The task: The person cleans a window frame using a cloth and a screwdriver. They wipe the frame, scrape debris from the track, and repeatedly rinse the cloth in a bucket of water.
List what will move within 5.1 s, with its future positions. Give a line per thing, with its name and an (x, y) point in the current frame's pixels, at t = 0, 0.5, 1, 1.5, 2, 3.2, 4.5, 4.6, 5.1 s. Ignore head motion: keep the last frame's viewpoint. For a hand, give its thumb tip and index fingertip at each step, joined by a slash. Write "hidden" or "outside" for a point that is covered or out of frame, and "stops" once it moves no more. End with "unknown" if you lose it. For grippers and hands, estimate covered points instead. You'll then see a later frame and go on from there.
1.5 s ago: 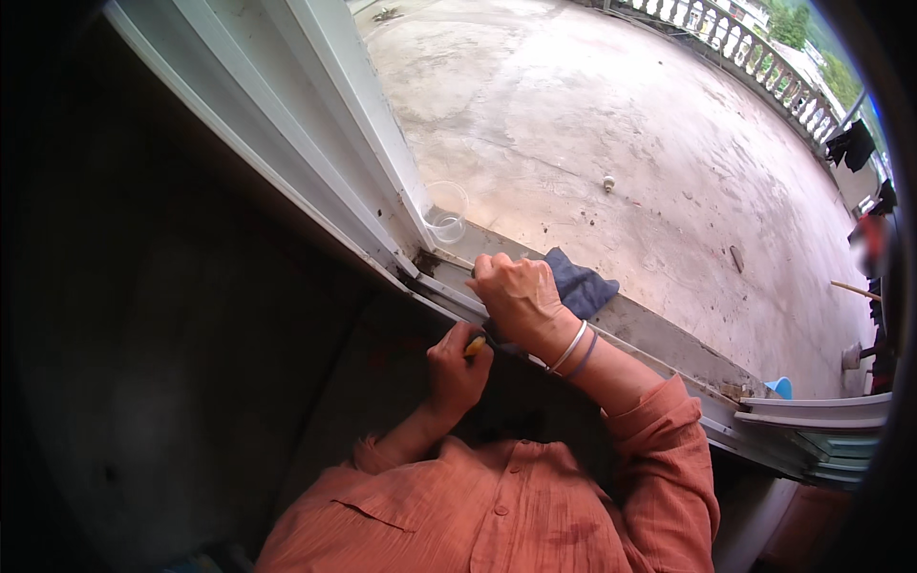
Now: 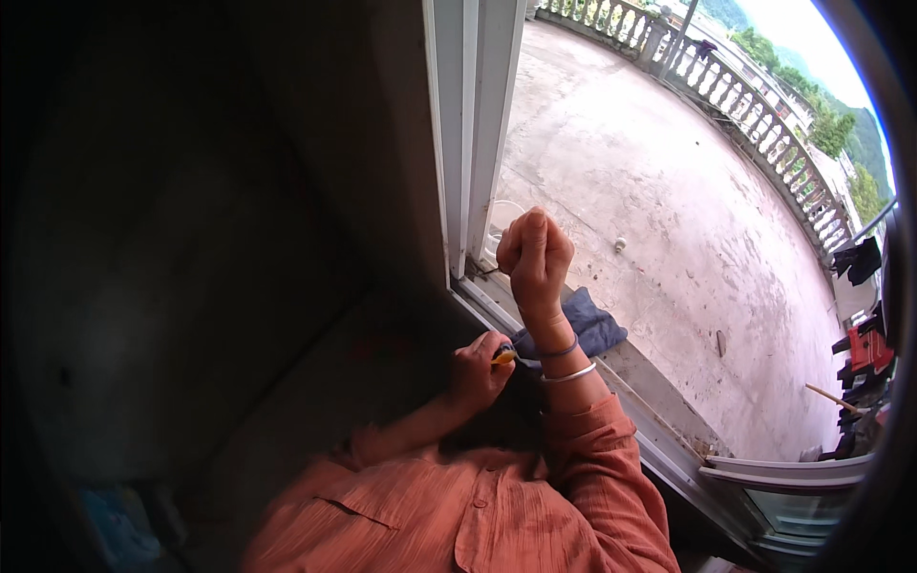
green-handled screwdriver: (496, 269) (497, 255) (514, 271) (521, 256) (513, 256) hidden hidden hidden hidden
yellow and blue hand tool: (502, 358) (502, 359) (502, 362) (489, 361) (487, 362) stops
left hand: (509, 354)/(504, 343) (512, 355)/(505, 343) (513, 361)/(504, 350) (501, 357)/(497, 347) (498, 358)/(491, 349) stops
right hand: (536, 210)/(515, 250) (561, 225)/(532, 261) (575, 231)/(547, 263) (580, 204)/(543, 241) (563, 211)/(529, 240) (591, 206)/(550, 240) (567, 213)/(531, 244) (570, 209)/(531, 239) (547, 218)/(519, 255)

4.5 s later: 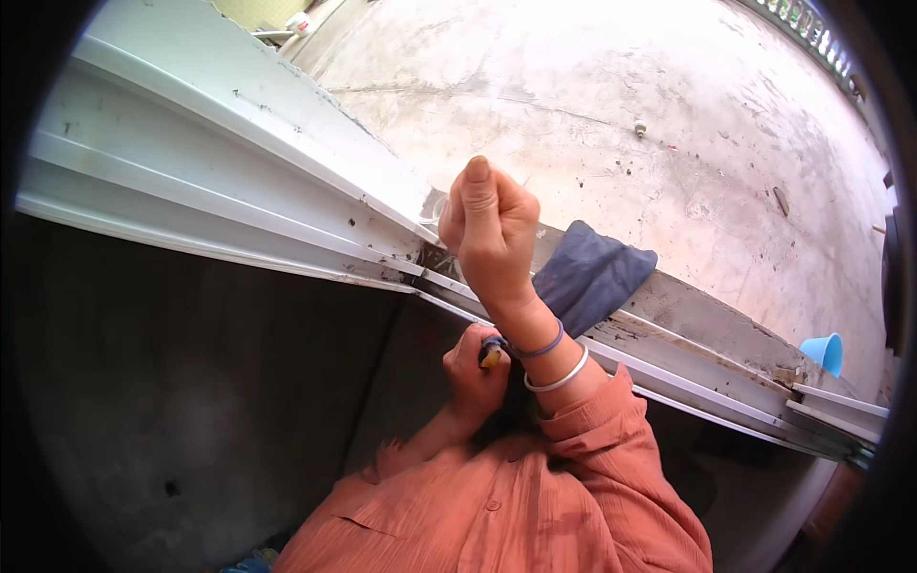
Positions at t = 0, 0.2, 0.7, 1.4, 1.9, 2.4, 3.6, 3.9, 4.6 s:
green-handled screwdriver: hidden hidden hidden (465, 285) (471, 278) (420, 295) (421, 270) (421, 264) (466, 285)
yellow and blue hand tool: (490, 358) (492, 355) (492, 355) (498, 375) (503, 372) (503, 371) (497, 367) (496, 368) (503, 384)
right hand: (471, 160)/(453, 218) (470, 154)/(448, 214) (448, 181)/(445, 239) (537, 283)/(510, 305) (557, 248)/(518, 284) (456, 254)/(454, 292) (437, 199)/(434, 251) (474, 184)/(458, 240) (537, 241)/(512, 282)

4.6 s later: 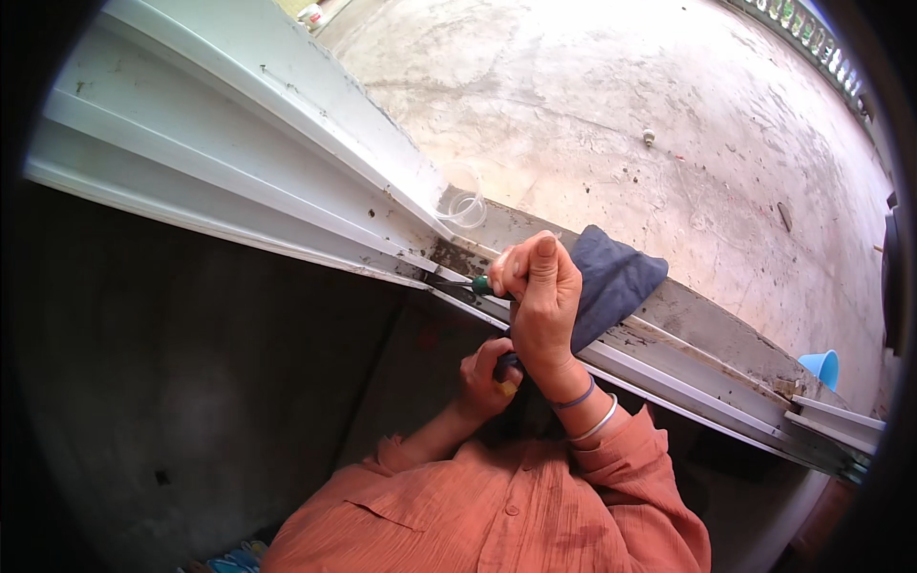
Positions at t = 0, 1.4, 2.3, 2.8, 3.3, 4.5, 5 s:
green-handled screwdriver: (480, 285) (486, 300) (465, 291) (473, 306) (490, 278) (529, 320) (540, 316)
yellow and blue hand tool: (507, 387) (455, 326) (454, 340) (468, 348) (480, 356) (472, 314) (459, 301)
left hand: (519, 362)/(509, 345) (467, 305)/(491, 315) (476, 318)/(493, 332) (512, 355)/(505, 336) (520, 350)/(514, 344) (480, 311)/(462, 289) (473, 298)/(464, 286)
right hand: (553, 244)/(525, 284) (490, 316)/(512, 306) (490, 322)/(500, 303) (499, 314)/(503, 300) (521, 289)/(530, 282) (527, 335)/(558, 327) (537, 329)/(568, 320)

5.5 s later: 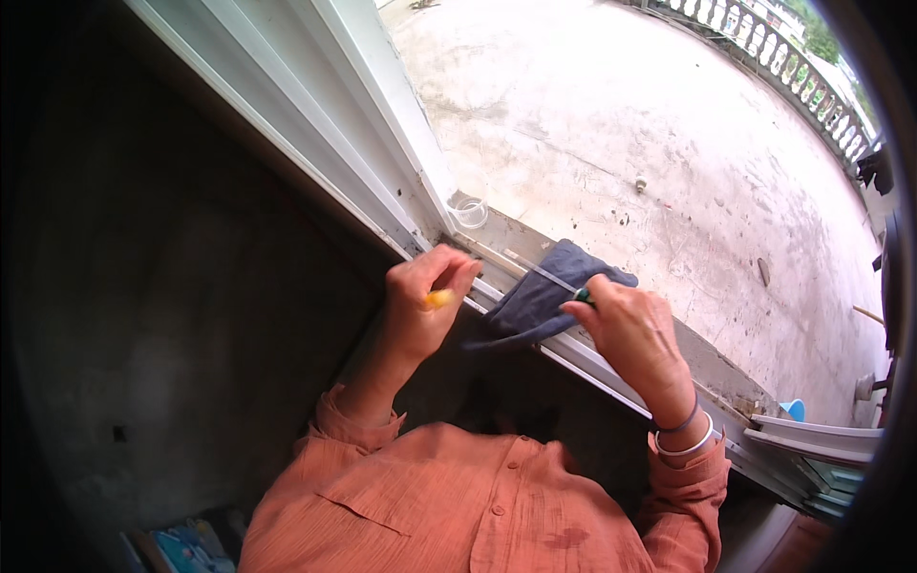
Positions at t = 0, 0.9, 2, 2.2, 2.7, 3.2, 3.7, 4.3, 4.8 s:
green-handled screwdriver: (579, 294) (527, 280) outside outside outside (588, 567) (594, 558) outside (559, 516)
yellow and blue hand tool: (437, 299) (441, 333) (554, 546) (560, 559) (600, 528) (591, 525) (583, 523) (605, 562) (545, 496)
white plastic channel strip: hidden hidden (609, 518) (609, 518) (609, 518) (599, 525) (589, 531) outside (628, 553)
left hand: (472, 262)/(459, 271) (466, 327)/(462, 333) (560, 555)/(552, 551) (567, 569)/(558, 565) (601, 533)/(600, 531) (576, 504)/(589, 497) (584, 529)/(579, 529) (611, 568)/(608, 566) (561, 499)/(564, 503)
right hand: (572, 306)/(603, 309) (525, 293)/(546, 284) outside outside outside (590, 520)/(591, 518) (592, 557)/(595, 556) outside (615, 559)/(607, 556)

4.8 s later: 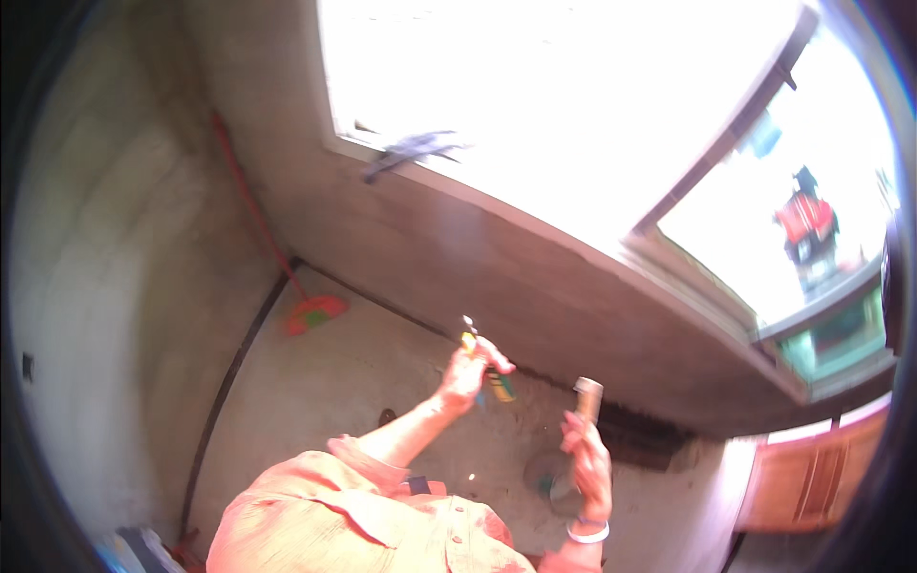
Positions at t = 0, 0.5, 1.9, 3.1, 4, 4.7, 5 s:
green-handled screwdriver: (491, 375) (351, 231) (400, 212) (403, 214) (412, 222) stops
yellow and blue hand tool: (470, 352) (347, 257) (384, 223) (389, 225) (396, 234) (387, 233) (388, 231)
white plastic channel strip: (585, 418) (533, 224) (393, 141) (399, 137) (417, 143) (390, 142) (389, 142)
left hand: (486, 351)/(492, 359) (357, 243)/(354, 236) (397, 214)/(411, 182) (398, 215)/(411, 185) (406, 224)/(422, 191) (402, 220)/(414, 202) (403, 218)/(415, 200)
right hand: (575, 439)/(565, 441) (549, 241)/(553, 243) (411, 164)/(401, 157) (416, 163)/(406, 151) (441, 163)/(433, 161) (407, 179)/(397, 159) (408, 182)/(397, 159)

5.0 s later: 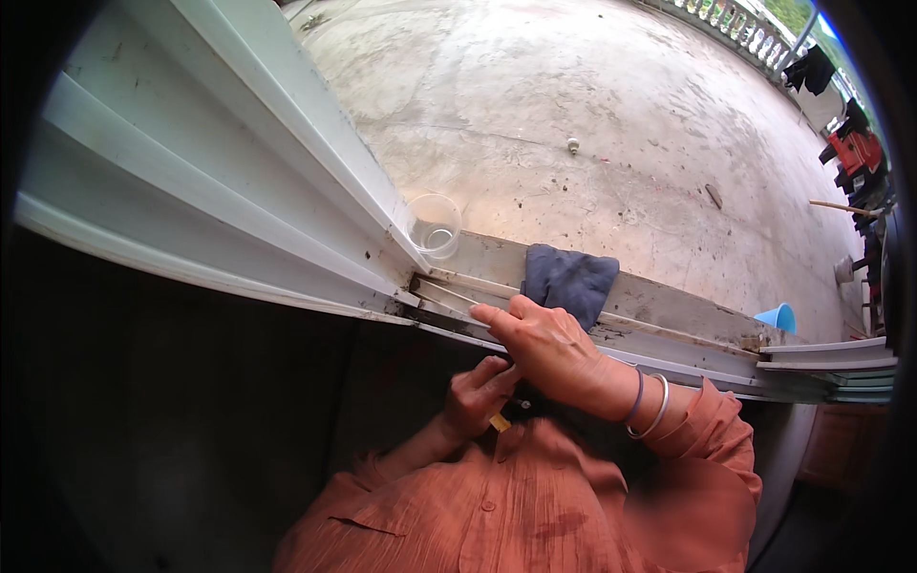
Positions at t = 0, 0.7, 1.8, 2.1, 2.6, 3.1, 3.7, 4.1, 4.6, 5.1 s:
green-handled screwdriver: (517, 403) (512, 399) (511, 416) (513, 418) (516, 421) (517, 420) (512, 426) (511, 420) (514, 419) (517, 412)
white plastic channel strip: (470, 308) (520, 296) (509, 310) (482, 304) (480, 301) (477, 303) (476, 306) (477, 305) (471, 297) (471, 285)
left hand: (510, 385)/(522, 365) (506, 381)/(526, 360) (508, 402)/(526, 366) (512, 408)/(529, 371) (511, 387)/(529, 367) (513, 395)/(530, 367) (511, 406)/(531, 374) (513, 396)/(530, 369) stops
right hand: (510, 348)/(483, 309) (561, 329)/(544, 295) (552, 331)/(528, 311) (524, 333)/(501, 308) (506, 306)/(488, 300) (515, 332)/(490, 305) (512, 336)/(489, 309) (519, 344)/(492, 312) (524, 334)/(487, 302) (534, 330)/(495, 289)

